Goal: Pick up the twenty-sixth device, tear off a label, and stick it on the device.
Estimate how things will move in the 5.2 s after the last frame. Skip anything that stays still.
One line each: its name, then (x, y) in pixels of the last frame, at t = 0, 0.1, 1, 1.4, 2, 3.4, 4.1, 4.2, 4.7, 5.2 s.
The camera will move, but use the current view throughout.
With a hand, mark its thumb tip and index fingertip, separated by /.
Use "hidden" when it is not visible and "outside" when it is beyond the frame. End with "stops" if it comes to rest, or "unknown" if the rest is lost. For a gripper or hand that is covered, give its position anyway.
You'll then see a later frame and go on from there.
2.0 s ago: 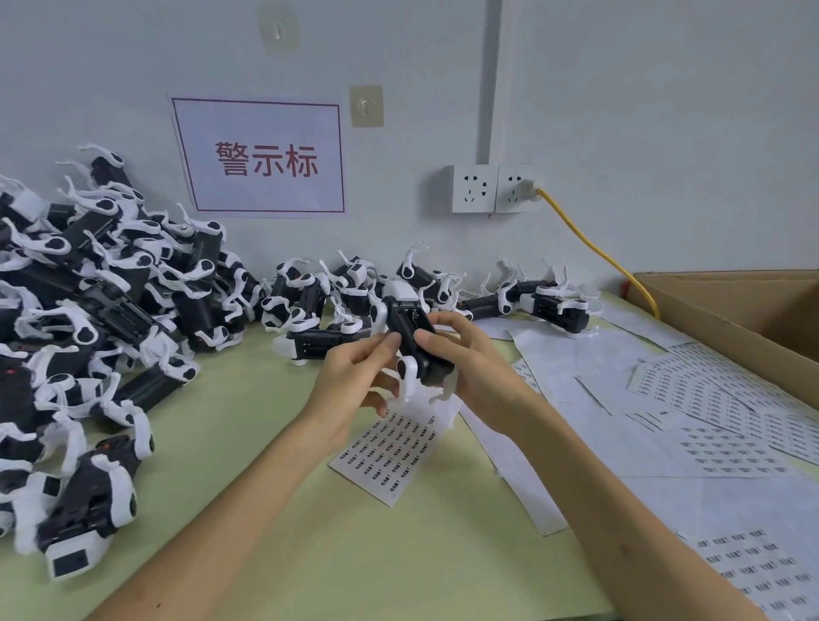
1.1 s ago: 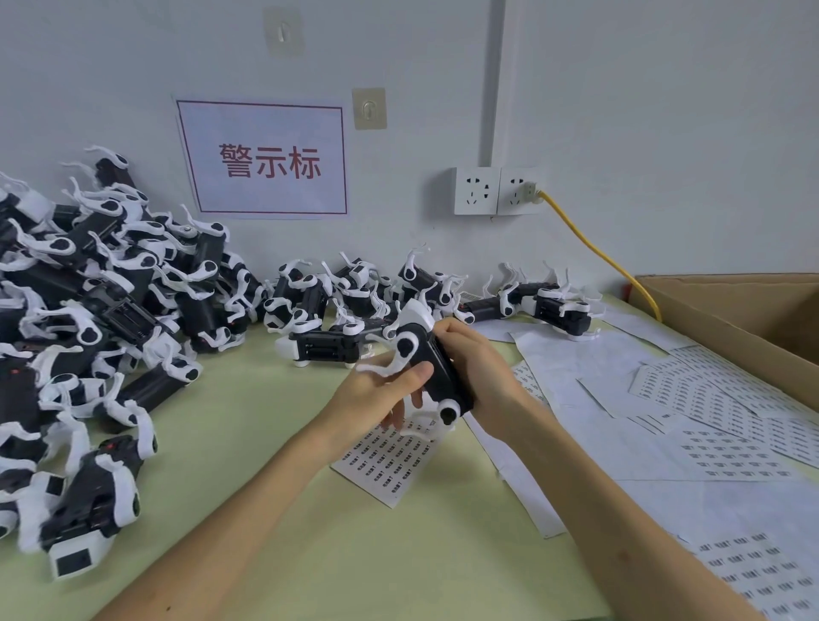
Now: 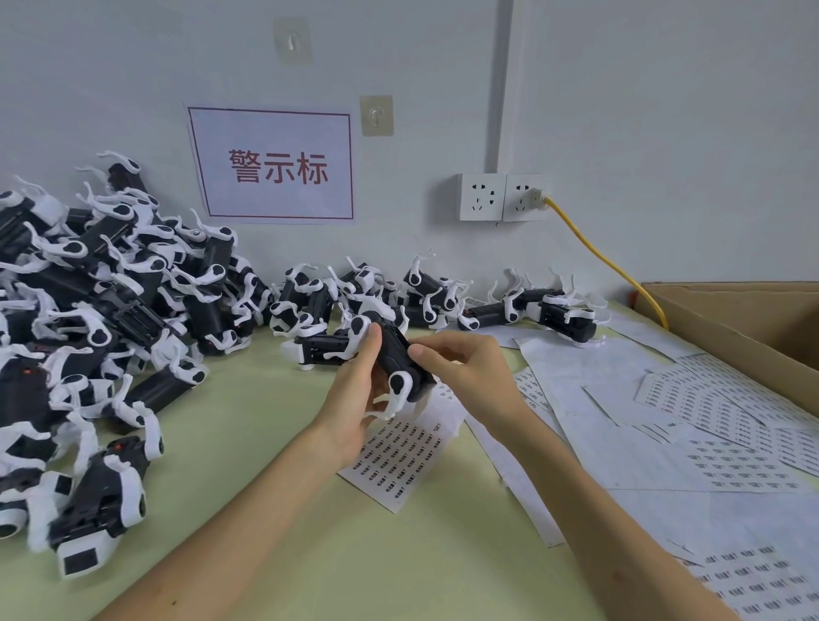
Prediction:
black and white robot dog toy: (394, 359) (390, 360) (368, 356) (348, 346) (354, 345) (374, 356) (367, 353) (364, 352) (363, 349) (361, 343)
white sheet of small labels: (401, 452) (401, 452) (408, 439) (402, 421) (407, 415) (399, 417) (387, 428) stops
left hand: (375, 323)/(414, 346) (363, 321)/(412, 355) (395, 356)/(412, 360) (378, 333)/(399, 336) (383, 344)/(394, 342) (408, 378)/(406, 376) (398, 370)/(405, 369) (396, 367)/(402, 366) (400, 358)/(412, 363) (371, 318)/(405, 331)
right hand: (414, 348)/(408, 347) (425, 346)/(419, 352) (458, 357)/(438, 345) (414, 354)/(419, 340) (416, 365)/(418, 339) (447, 344)/(434, 337) (441, 349)/(431, 338) (444, 352)/(431, 340) (439, 349)/(439, 352) (375, 398)/(409, 311)

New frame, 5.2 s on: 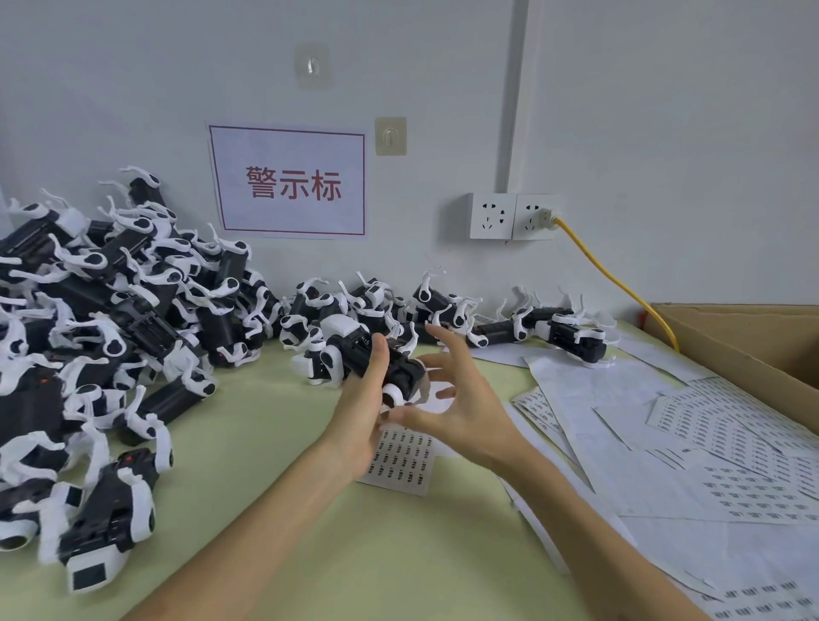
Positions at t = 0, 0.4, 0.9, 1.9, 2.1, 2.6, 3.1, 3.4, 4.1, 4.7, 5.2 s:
black and white robot dog toy: (374, 360) (416, 319) (407, 410) (418, 384) (420, 386) (419, 385) (418, 386) (417, 386) (419, 389) (410, 395) (410, 396)
left hand: (385, 335)/(417, 348) (421, 360)/(436, 346) (417, 353)/(438, 385) (419, 365)/(410, 335) (422, 367)/(411, 335) (427, 371)/(413, 333) (429, 375)/(411, 333) (427, 376)/(412, 332) (424, 368)/(415, 318) (419, 365)/(429, 353) (408, 371)/(431, 361)
right hand: (386, 415)/(422, 329) (449, 345)/(464, 310) (436, 373)/(437, 344) (434, 361)/(431, 374) (437, 357)/(433, 370) (436, 358)/(434, 370) (436, 360)/(434, 372) (436, 362)/(436, 374) (430, 360)/(444, 373) (429, 367)/(423, 370) (433, 365)/(430, 374)

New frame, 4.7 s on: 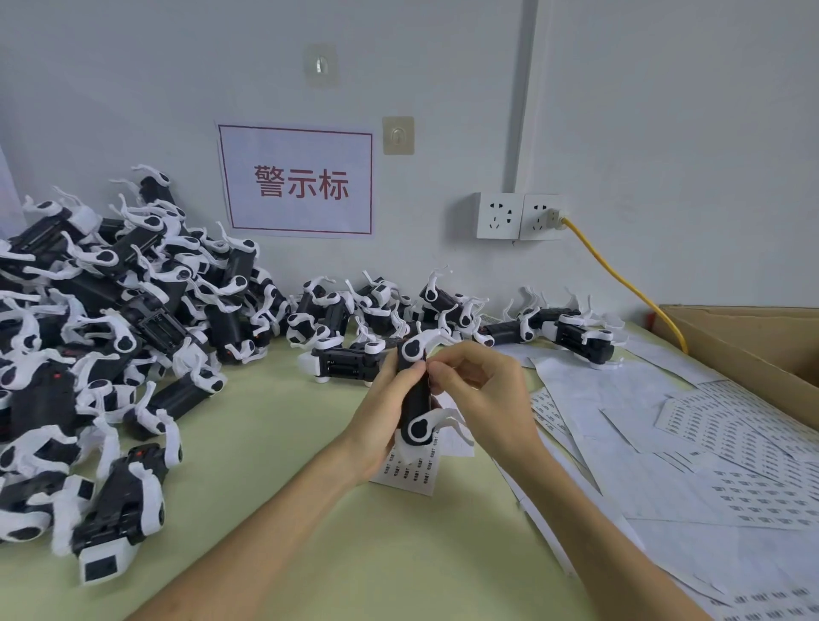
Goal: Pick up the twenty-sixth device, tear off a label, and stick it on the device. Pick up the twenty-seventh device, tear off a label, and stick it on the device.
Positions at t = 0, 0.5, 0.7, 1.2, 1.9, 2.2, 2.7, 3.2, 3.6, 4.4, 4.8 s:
black and white robot dog toy: (416, 394) (416, 396) (418, 393) (423, 400) (419, 418) (422, 421) (616, 289) hidden hidden hidden hidden
black and white robot dog toy: (343, 365) (343, 365) (343, 365) (343, 365) (343, 365) (343, 365) (343, 365) (343, 365) (343, 365) (366, 349) (408, 414)
left hand: (426, 365)/(436, 352) (415, 371)/(437, 360) (438, 384)/(438, 358) (427, 382)/(440, 364) (435, 394)/(457, 384) (431, 391)/(447, 404) (391, 370)/(404, 377) (392, 373)/(379, 356) (359, 378)/(347, 335) (368, 352)/(351, 355) (408, 354)/(436, 407)
right hand: (435, 367)/(430, 369) (440, 364)/(437, 373) (446, 365)/(442, 370) (472, 355)/(468, 361) (445, 351)/(432, 367) (444, 352)/(433, 380) (657, 323)/(602, 323) (481, 378)/(483, 354) (443, 406)/(435, 389) (436, 405)/(429, 379) (432, 421)/(418, 352)

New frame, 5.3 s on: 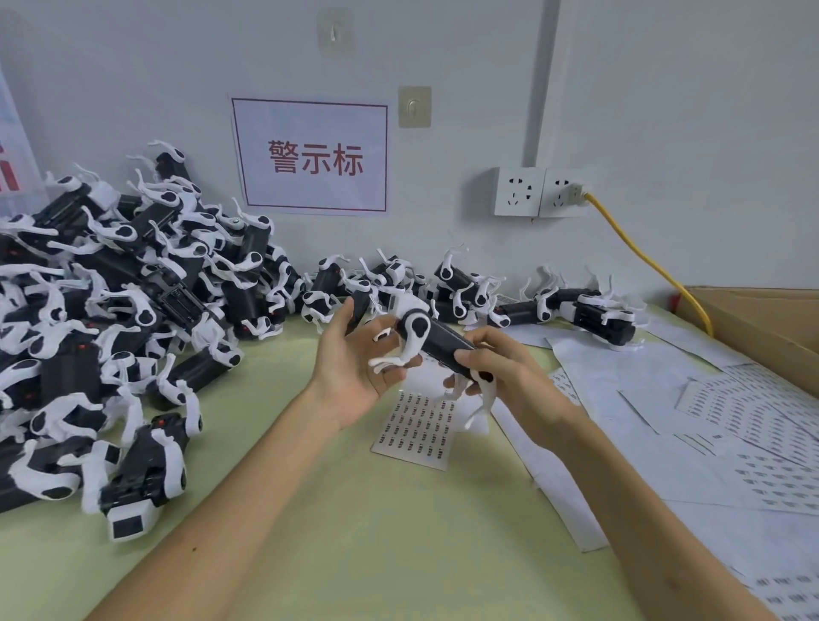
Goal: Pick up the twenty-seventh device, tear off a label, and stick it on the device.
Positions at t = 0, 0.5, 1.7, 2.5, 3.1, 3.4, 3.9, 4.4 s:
black and white robot dog toy: (438, 343) (498, 310) (462, 368) (395, 334) (347, 331) (387, 341) (406, 343) (415, 348)
white sheet of small labels: (421, 416) (421, 416) (421, 416) (421, 416) (435, 407) (430, 416) (441, 411) (441, 425)
left hand: (359, 297)/(409, 320) (445, 355)/(458, 361) (465, 373)/(471, 357) (378, 312)/(426, 350) (382, 312)/(388, 333) (423, 326)/(433, 339) (434, 345)/(454, 353) (452, 361)/(464, 365)
right hand: (456, 361)/(462, 355) (514, 315)/(496, 325) (462, 337)/(475, 356) (468, 355)/(455, 333) (449, 390)/(450, 352) (449, 354)/(448, 339) (456, 356)/(461, 332) (449, 356)/(454, 342)

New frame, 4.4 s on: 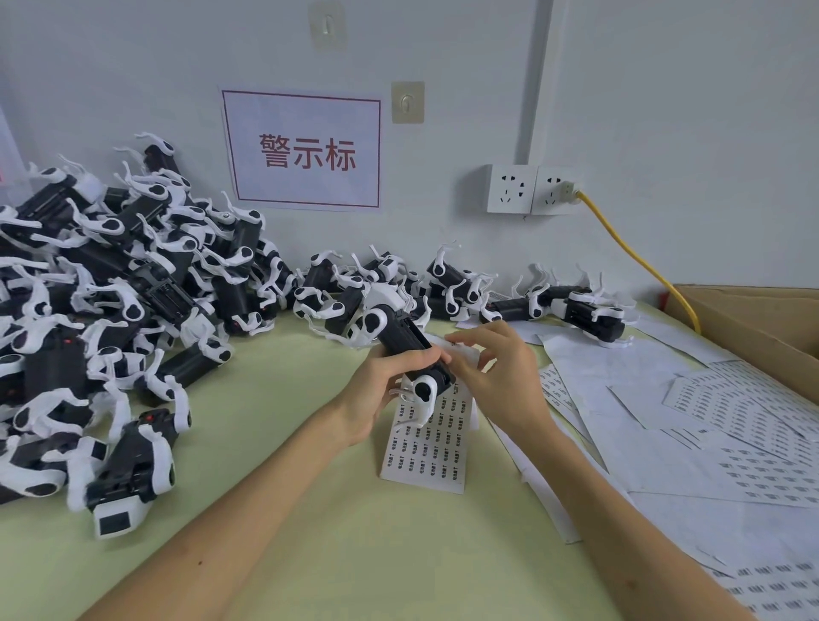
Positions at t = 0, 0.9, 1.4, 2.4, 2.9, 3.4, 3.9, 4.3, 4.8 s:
black and white robot dog toy: (406, 343) (418, 355) (386, 341) (387, 332) (392, 331) (402, 333) (402, 334) (399, 332) (391, 329)
white sheet of small labels: (431, 420) (430, 436) (404, 416) (474, 413) stops
small printed sticker: hidden (461, 347) (471, 330) (452, 336) (458, 335) (459, 336) (460, 338) (468, 332) hidden
left hand: (443, 357)/(455, 360) (450, 366)/(457, 372) (420, 341)/(412, 349) (414, 322)/(430, 332) (421, 323)/(440, 343) (424, 332)/(444, 352) (425, 336)/(443, 351) (430, 324)/(440, 339) (416, 306)/(439, 317)
right hand: (440, 352)/(445, 338) (467, 344)/(461, 356) (485, 343)/(472, 313) (468, 355)/(449, 317) (464, 344)/(456, 337) (463, 339)/(461, 340) (468, 344)/(463, 347) (472, 333)/(471, 339) (432, 350)/(456, 298)

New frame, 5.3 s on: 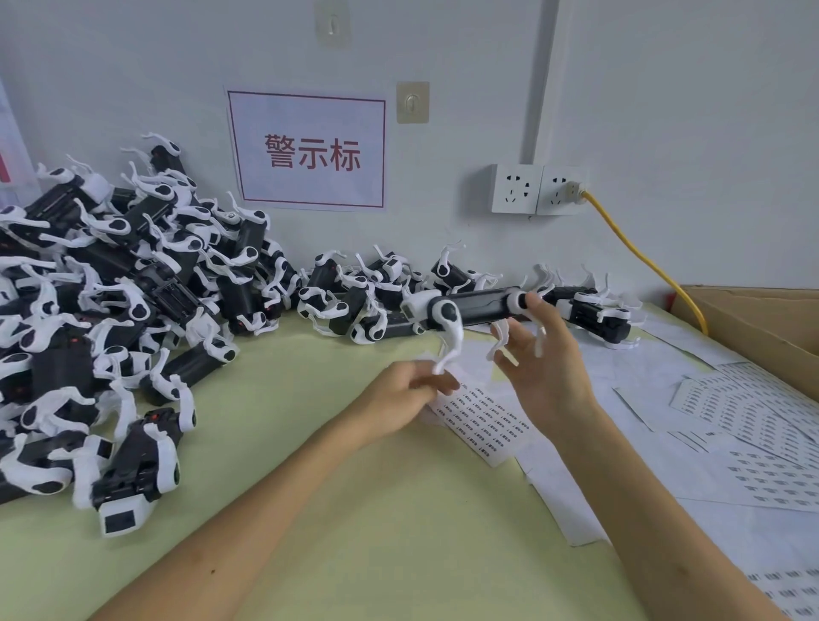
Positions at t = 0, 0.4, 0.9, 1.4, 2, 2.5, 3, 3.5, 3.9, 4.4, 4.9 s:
black and white robot dog toy: (471, 309) (445, 368) (427, 349) (436, 356) stops
left hand: (431, 393)/(454, 394) (452, 348)/(463, 358) (435, 332)/(447, 342) (438, 345)/(446, 333) (441, 351)/(443, 337) (439, 355)/(437, 340) (439, 352)/(438, 337) (439, 354)/(437, 337) stops
right hand: (514, 300)/(505, 304) (472, 321)/(470, 318) (475, 325)/(472, 330) (459, 337)/(459, 351) (460, 337)/(461, 353) (459, 338)/(458, 354) (460, 337)/(457, 351) (460, 337)/(457, 354) (458, 337)/(458, 352) (458, 338)/(458, 354) (454, 342)/(463, 362)

